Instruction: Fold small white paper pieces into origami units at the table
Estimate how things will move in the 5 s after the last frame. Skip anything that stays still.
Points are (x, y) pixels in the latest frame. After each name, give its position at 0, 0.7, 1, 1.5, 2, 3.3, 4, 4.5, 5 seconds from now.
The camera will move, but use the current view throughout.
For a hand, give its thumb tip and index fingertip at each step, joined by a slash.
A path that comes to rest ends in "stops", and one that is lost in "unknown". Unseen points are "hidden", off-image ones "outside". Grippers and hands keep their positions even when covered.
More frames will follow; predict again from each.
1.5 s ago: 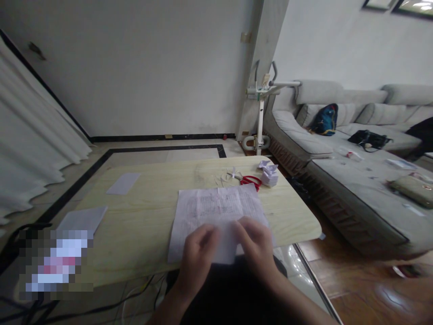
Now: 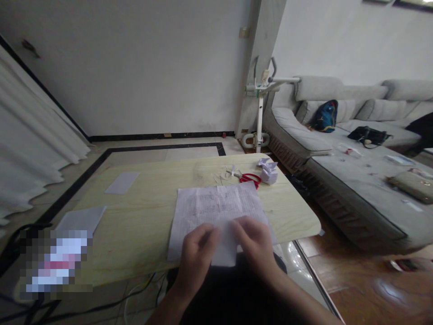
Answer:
small folded white paper: (225, 245) (225, 245) (225, 245) (225, 244) (225, 245) (220, 245) (220, 234) (218, 233) (214, 230)
left hand: (219, 229)/(214, 245) (218, 229)/(213, 246) (218, 231)/(213, 247) (218, 228)/(214, 246) (218, 228)/(214, 246) (212, 228)/(208, 248) (215, 224)/(210, 241) (213, 224)/(206, 244) (206, 220)/(201, 240)
right hand: (232, 222)/(232, 235) (232, 222)/(230, 235) (232, 223)/(230, 235) (232, 222)/(230, 234) (231, 222)/(231, 235) (224, 227)/(234, 244) (227, 226)/(235, 243) (222, 230)/(232, 246) (219, 232)/(226, 247)

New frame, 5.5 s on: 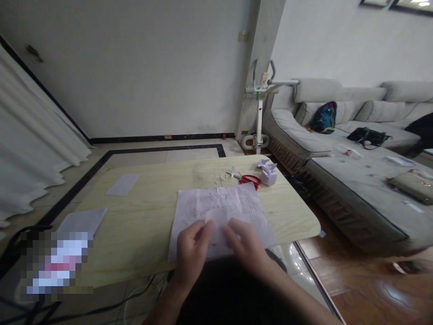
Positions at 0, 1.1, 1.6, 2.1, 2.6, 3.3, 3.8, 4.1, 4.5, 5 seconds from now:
small folded white paper: (217, 230) (216, 227) (218, 219) (221, 219) (223, 220) (226, 223) (227, 230) (224, 232) stops
left hand: (212, 223)/(208, 242) (212, 222)/(209, 234) (221, 229)/(220, 237) (218, 229)/(215, 242) (221, 230)/(219, 242) (223, 233)/(220, 247) (218, 238)/(216, 233) (218, 230)/(215, 236) (218, 230)/(214, 216) (217, 231)/(214, 218)
right hand: (222, 227)/(229, 243) (224, 234)/(228, 248) (225, 227)/(230, 242) (221, 236)/(222, 246) (225, 229)/(229, 238) (239, 215)/(243, 233) (235, 222)/(243, 235) (231, 226)/(237, 239) (231, 226)/(231, 222) (232, 227)/(226, 223)

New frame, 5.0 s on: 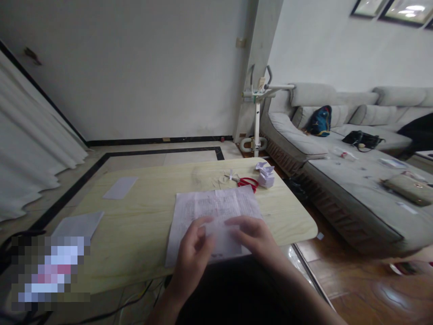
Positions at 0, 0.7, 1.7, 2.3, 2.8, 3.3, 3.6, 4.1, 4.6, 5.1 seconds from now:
left hand: (215, 234)/(212, 221) (215, 234)/(213, 226) (215, 234)/(212, 227) (214, 232)/(211, 225) (210, 229)/(209, 232) (213, 229)/(207, 243) stops
right hand: (230, 230)/(225, 226) (232, 234)/(228, 225) (235, 232)/(235, 225) (230, 226)/(238, 239) (231, 226)/(237, 239) (229, 226)/(237, 240) (228, 227)/(235, 238) (229, 226)/(236, 239) (233, 222)/(236, 231) (230, 230)/(236, 239)

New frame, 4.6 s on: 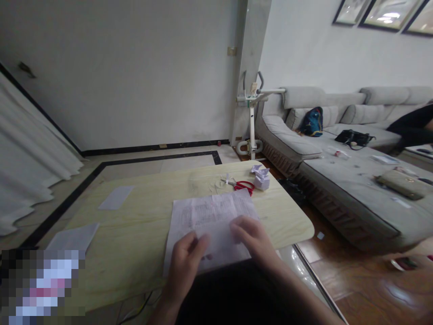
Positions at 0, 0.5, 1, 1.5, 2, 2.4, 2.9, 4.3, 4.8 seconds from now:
small folded white paper: (219, 238) (221, 245) (221, 246) (217, 252) (211, 248) (212, 249) (222, 252) (222, 259) (211, 251)
right hand: (229, 227)/(233, 236) (227, 235)/(234, 244) (228, 230)/(233, 241) (226, 236)/(231, 246) (219, 244)/(225, 254) (222, 242)/(226, 251) (226, 237)/(231, 249) (224, 235)/(226, 241) (219, 239)/(222, 246)

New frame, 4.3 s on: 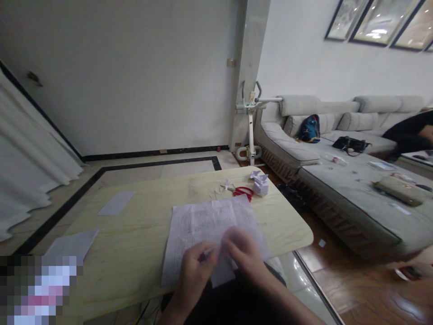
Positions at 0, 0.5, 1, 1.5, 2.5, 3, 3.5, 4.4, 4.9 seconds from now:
small folded white paper: (221, 266) (211, 258) (204, 254) (211, 254) (221, 264) (217, 251) (217, 252) (216, 255) (217, 255)
left hand: (220, 245)/(221, 254) (207, 241)/(209, 245) (195, 233)/(195, 238) (208, 238)/(207, 242) (222, 250)/(229, 258) (214, 241)/(218, 241) (215, 243)/(215, 246) (212, 241)/(215, 247) (213, 242)/(216, 252)
right hand: (224, 241)/(226, 247) (219, 246)/(222, 253) (220, 254)/(220, 260) (218, 244)/(221, 253) (225, 246)/(221, 247) (223, 239)/(224, 246) (220, 241)/(225, 250) (219, 248)/(221, 251) (220, 242)/(223, 251)

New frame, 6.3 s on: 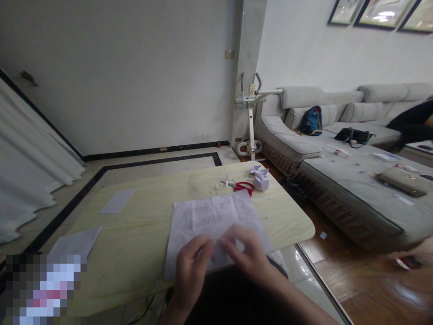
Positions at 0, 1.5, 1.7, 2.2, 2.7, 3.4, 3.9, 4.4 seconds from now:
small folded white paper: (219, 252) (217, 252) (220, 254) (222, 253) (223, 251) (224, 251) (222, 242) (218, 249)
left hand: (213, 240)/(217, 249) (206, 245)/(209, 256) (210, 246)/(213, 259) (215, 244)/(215, 262) (216, 244)/(219, 256) (224, 247)/(228, 262) (215, 239)/(220, 249) (213, 241)/(214, 249)
right hand: (222, 240)/(224, 252) (225, 241)/(227, 246) (224, 245)/(225, 249) (226, 240)/(230, 251) (225, 240)/(229, 249) (224, 241)/(228, 250) (226, 236)/(233, 244) (228, 250)/(235, 260)

